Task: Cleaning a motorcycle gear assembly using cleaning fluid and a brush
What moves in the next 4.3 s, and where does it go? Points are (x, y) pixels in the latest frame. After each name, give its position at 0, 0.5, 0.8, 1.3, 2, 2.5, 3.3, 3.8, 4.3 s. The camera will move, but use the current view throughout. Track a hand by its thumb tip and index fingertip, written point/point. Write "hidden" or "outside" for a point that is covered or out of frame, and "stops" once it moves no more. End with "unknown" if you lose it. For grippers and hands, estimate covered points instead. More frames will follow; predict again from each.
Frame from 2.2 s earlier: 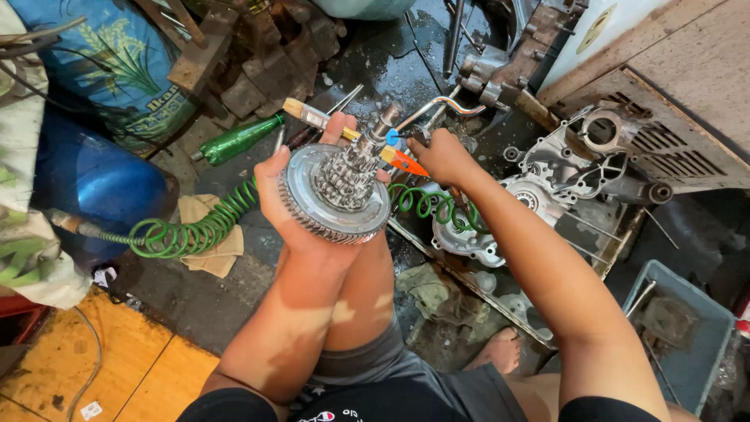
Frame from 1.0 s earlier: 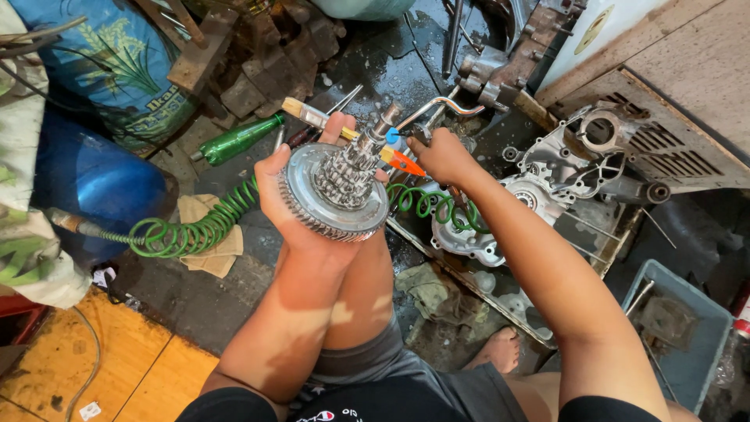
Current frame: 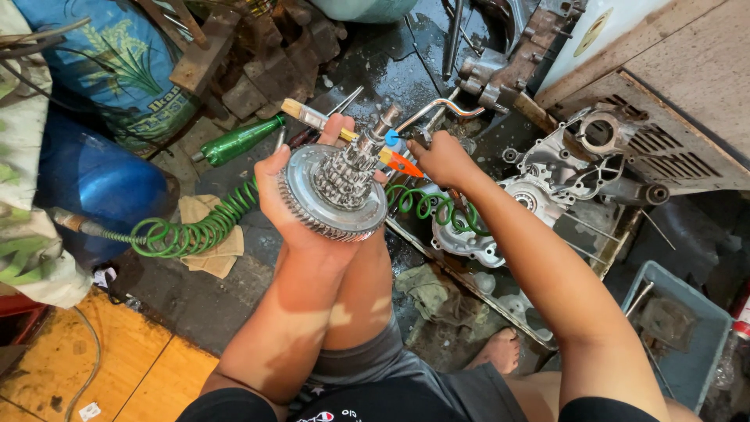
metal gear assembly with shaft: (339, 185) (339, 185) (320, 187) (229, 208) (212, 215) (365, 173) (556, 205) (558, 222) (560, 225)
orange-handled paintbrush: (350, 136) (352, 138) (332, 134) (256, 149) (234, 147) (378, 124) (579, 195) (582, 208) (583, 209)
white plastic bottle with blue cap: (391, 141) (391, 141) (391, 141) (391, 141) (343, 106) (513, 166) (629, 314) (627, 308) (642, 308)
green coiled air hose: (217, 223) (217, 223) (207, 224) (312, 161) (255, 214) stops
metal air spray gun: (422, 137) (421, 139) (381, 183) (325, 191) (279, 141) hidden hidden hidden hidden
left hand: (277, 152)/(338, 118) (279, 152)/(339, 120) (254, 152)/(322, 117) (151, 186)/(222, 130) (153, 155)/(219, 117) (309, 139)/(368, 105) (536, 171)/(562, 173) (551, 189)/(576, 190) (546, 191)/(577, 188)
right hand: (412, 146)/(431, 164) (413, 148)/(429, 161) (383, 186)/(369, 162) (309, 195)/(303, 190) (346, 137)/(365, 111) (521, 206)/(528, 165) (620, 347)/(622, 305) (612, 334)/(619, 301) (615, 327)/(633, 300)

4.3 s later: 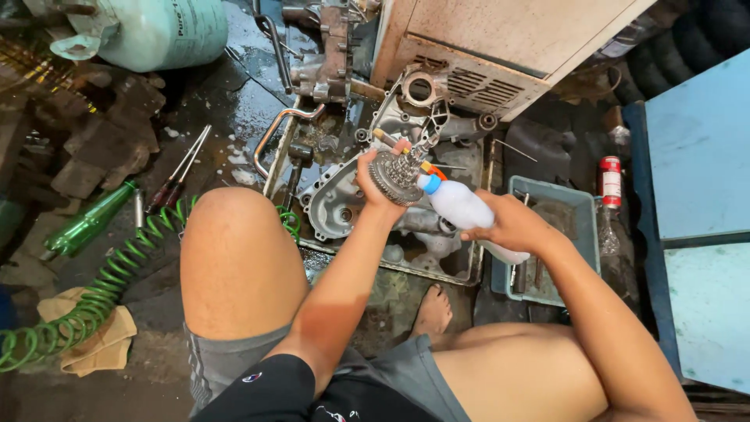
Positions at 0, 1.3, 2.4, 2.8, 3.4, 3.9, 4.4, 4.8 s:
orange-handled paintbrush: (409, 154) (405, 146) (408, 150) (411, 151) (412, 151) (409, 151) (410, 150) (428, 167)
white plastic bottle with blue cap: (471, 213) (474, 208) (486, 196) (483, 195) (460, 220) (462, 210) (453, 218) (439, 218)
right hand: (461, 239)/(470, 211) (468, 217)/(478, 209) (478, 200)/(487, 191) (476, 197)/(485, 191) (462, 227)/(470, 220) (464, 213)/(475, 214) (457, 217)/(479, 227) (443, 226)/(456, 228)

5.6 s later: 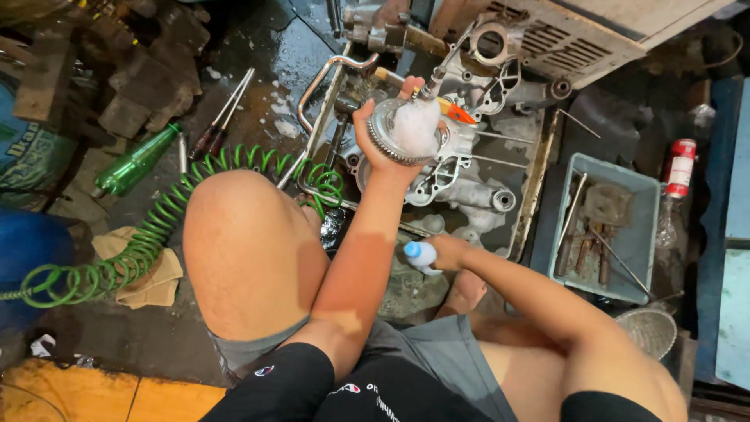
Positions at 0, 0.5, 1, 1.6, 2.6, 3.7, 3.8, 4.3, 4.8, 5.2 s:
metal gear assembly with shaft: (411, 127) (411, 129) (409, 129) (454, 126) (503, 131) (500, 138) (499, 138) (493, 138) (506, 151) (521, 159)
orange-handled paintbrush: (429, 96) (426, 100) (427, 100) (487, 97) (568, 170) (608, 150) (592, 166) (616, 141) (568, 152) (619, 149)
white plastic bottle with blue cap: (423, 256) (422, 265) (413, 248) (467, 251) stops
left hand: (367, 103)/(410, 79) (369, 103)/(412, 82) (366, 104)/(408, 81) (412, 93)/(464, 71) (479, 93)/(505, 104) (474, 95)/(519, 100) (475, 96)/(514, 106) (466, 96)/(526, 93) (498, 104)/(535, 112) (510, 109)/(549, 125)
right hand: (434, 265)/(424, 256) (423, 267)/(422, 262) (423, 254)/(421, 237) (532, 126)/(522, 104) (560, 172)/(553, 160) (604, 152)/(592, 144) (594, 163)/(583, 162) (617, 138)/(598, 140) (560, 156)/(554, 149) (628, 128)/(614, 149)

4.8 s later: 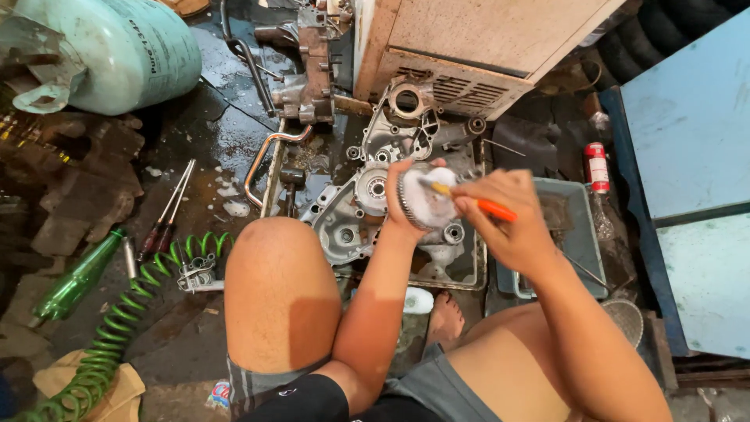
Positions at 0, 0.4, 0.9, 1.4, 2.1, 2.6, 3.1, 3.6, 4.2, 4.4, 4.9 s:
metal gear assembly with shaft: (428, 197) (440, 202) (438, 201) (429, 194) (414, 187) (415, 186) (417, 188) (435, 205) (418, 194) stops
orange-handled paintbrush: (465, 198) (513, 181) (506, 168) (481, 202) (475, 204) (465, 209) (464, 207) (481, 163) (491, 193) (481, 201) (469, 210)
left hand: (409, 159)/(442, 159) (420, 162)/(455, 169) (419, 163)/(450, 168) (402, 168)/(422, 175) (384, 160)/(406, 163) (383, 163)/(404, 167) (386, 169)/(403, 171) (416, 164)/(444, 171) (387, 167)/(419, 159) (387, 167)/(415, 161) (385, 170)/(407, 171)
right hand: (459, 202)/(453, 197) (514, 163)/(510, 182) (507, 158)/(499, 166) (474, 208)/(467, 201) (471, 204)/(463, 208) (462, 214)/(456, 212) (460, 204)/(450, 210) (482, 158)/(478, 173) (491, 196)/(484, 197) (480, 200)/(469, 202) (459, 208)/(455, 202)

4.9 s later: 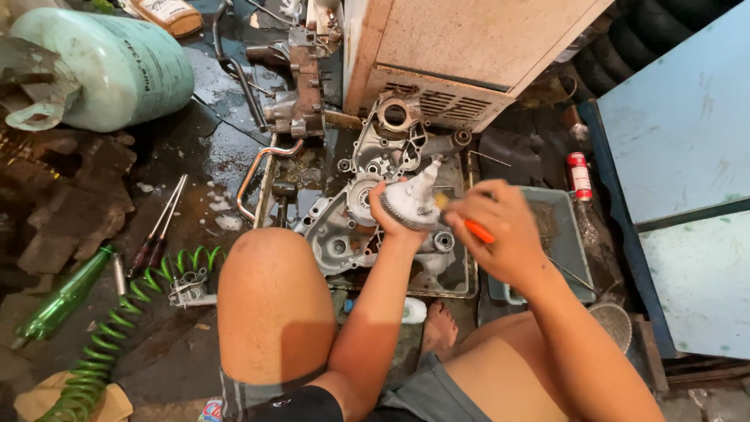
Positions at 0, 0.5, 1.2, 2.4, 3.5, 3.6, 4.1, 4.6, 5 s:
metal gear assembly with shaft: (411, 200) (410, 200) (425, 217) (413, 201) (408, 197) (408, 197) (412, 201) stops
orange-handled paintbrush: (462, 219) (467, 208) (470, 190) (468, 208) (449, 227) (469, 207) (473, 207) (465, 207) (462, 214)
left hand: (380, 182)/(400, 182) (379, 177)/(398, 181) (409, 177)/(435, 184) (384, 181)/(406, 182) (378, 178)/(397, 186) (378, 168)/(401, 180) (381, 175)/(400, 189) (386, 173)/(401, 185) (390, 175)/(404, 184)
right hand: (452, 217)/(448, 212) (462, 210)/(452, 202) (468, 184)/(465, 199) (459, 209)/(450, 205) (443, 231)/(435, 223) (462, 209)/(454, 198) (466, 211)/(459, 205) (457, 210)/(451, 207) (451, 213)/(448, 209)

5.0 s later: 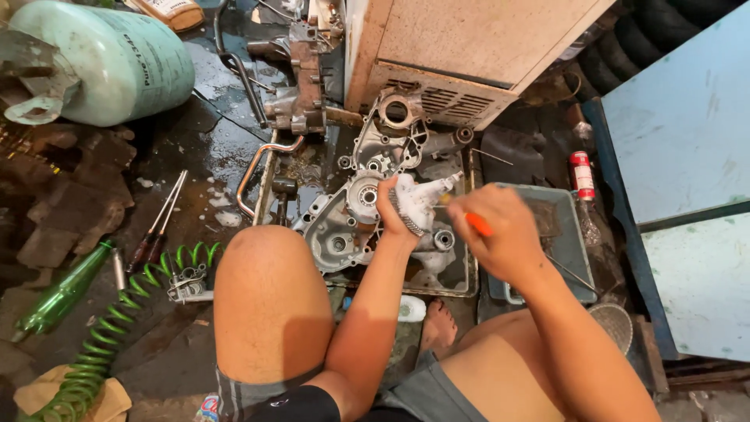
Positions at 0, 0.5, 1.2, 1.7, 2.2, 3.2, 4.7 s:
orange-handled paintbrush: (463, 212) (470, 213) (479, 198) (485, 192) (481, 200) (459, 229) (499, 196)
left hand: (391, 172)/(405, 182) (379, 179)/(402, 183) (370, 180)/(408, 170) (373, 178)/(410, 170) (372, 180)/(404, 175) (379, 176)/(396, 189) (383, 174)/(406, 184)
right hand: (452, 211)/(449, 207) (461, 214)/(452, 211) (482, 193)/(463, 193) (490, 183)/(471, 186) (476, 193)/(462, 197) (445, 226)/(438, 225) (493, 185)/(475, 190)

